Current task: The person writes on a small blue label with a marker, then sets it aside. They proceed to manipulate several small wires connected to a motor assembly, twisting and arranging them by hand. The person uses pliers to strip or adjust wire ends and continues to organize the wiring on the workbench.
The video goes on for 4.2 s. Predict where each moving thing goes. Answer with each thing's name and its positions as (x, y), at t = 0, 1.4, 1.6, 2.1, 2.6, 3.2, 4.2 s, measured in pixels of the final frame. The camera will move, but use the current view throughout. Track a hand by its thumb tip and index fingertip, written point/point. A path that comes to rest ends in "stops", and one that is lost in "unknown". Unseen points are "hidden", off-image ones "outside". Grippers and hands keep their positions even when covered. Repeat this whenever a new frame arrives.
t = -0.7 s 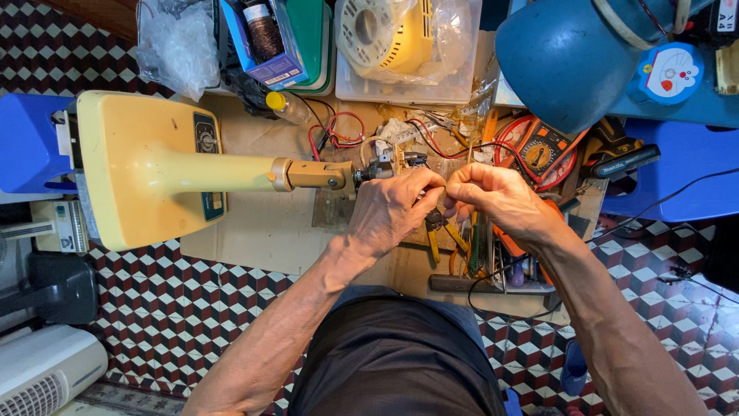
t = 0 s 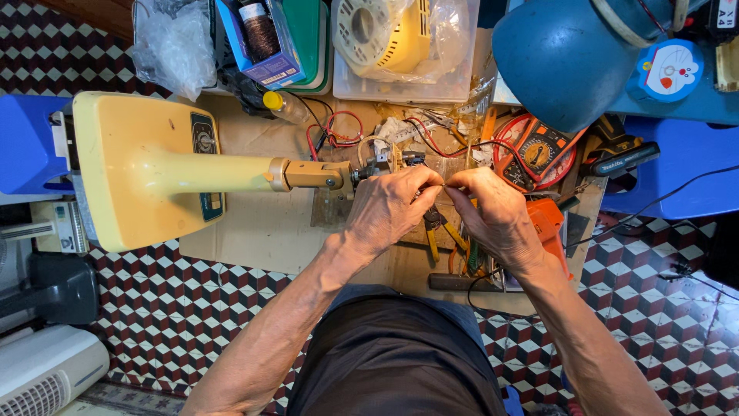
thin motor wires: (445, 186) (431, 217) (432, 218) (440, 181) (432, 178) (435, 178) (438, 181)
red and black multimeter leads: (442, 151) (442, 151) (442, 151) (442, 151) (442, 151) (466, 143) (454, 154)
left hand: (436, 189)/(433, 182) (433, 200)/(429, 196) (434, 202)/(430, 197) (438, 185)/(432, 182) stops
right hand: (449, 192)/(454, 181) (585, 308)/(558, 302) (570, 313)/(567, 303) (451, 134)/(451, 123) (440, 143)/(437, 122) (482, 160)/(488, 152) (510, 187)/(502, 178)

